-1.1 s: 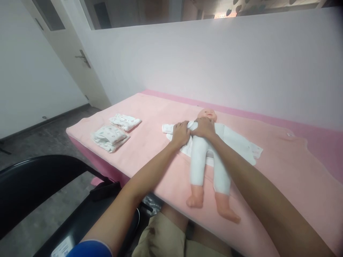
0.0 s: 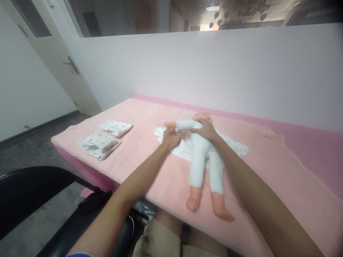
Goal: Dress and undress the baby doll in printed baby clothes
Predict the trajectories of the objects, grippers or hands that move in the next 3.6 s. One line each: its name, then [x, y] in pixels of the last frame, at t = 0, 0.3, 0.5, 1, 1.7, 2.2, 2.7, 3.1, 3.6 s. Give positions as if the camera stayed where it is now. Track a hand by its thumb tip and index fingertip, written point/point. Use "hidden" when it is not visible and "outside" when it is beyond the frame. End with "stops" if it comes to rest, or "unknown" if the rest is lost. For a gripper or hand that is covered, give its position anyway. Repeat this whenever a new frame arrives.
baby doll with white body: [204, 146] [202, 145] [201, 145] [199, 148] [198, 148] [198, 148] [192, 144] [194, 145] [194, 142]
white printed baby shirt: [185, 147] [183, 146] [183, 146] [220, 150] [219, 152] [219, 152] [212, 148] [219, 150] [222, 150]
left hand: [181, 131]/[179, 131] [179, 125]/[177, 124] [173, 123]/[162, 114] [216, 135]/[213, 130] [216, 137]/[210, 128] [215, 137]/[214, 130] [206, 128]/[203, 122] [212, 132]/[211, 122] [177, 131]/[173, 127]
right hand: [192, 130]/[193, 122] [204, 126]/[203, 122] [215, 139]/[214, 133] [218, 139]/[215, 135] [222, 140]/[218, 137] [220, 137]/[221, 136] [227, 142]/[229, 143] [223, 135]/[229, 126] [228, 138]/[229, 135]

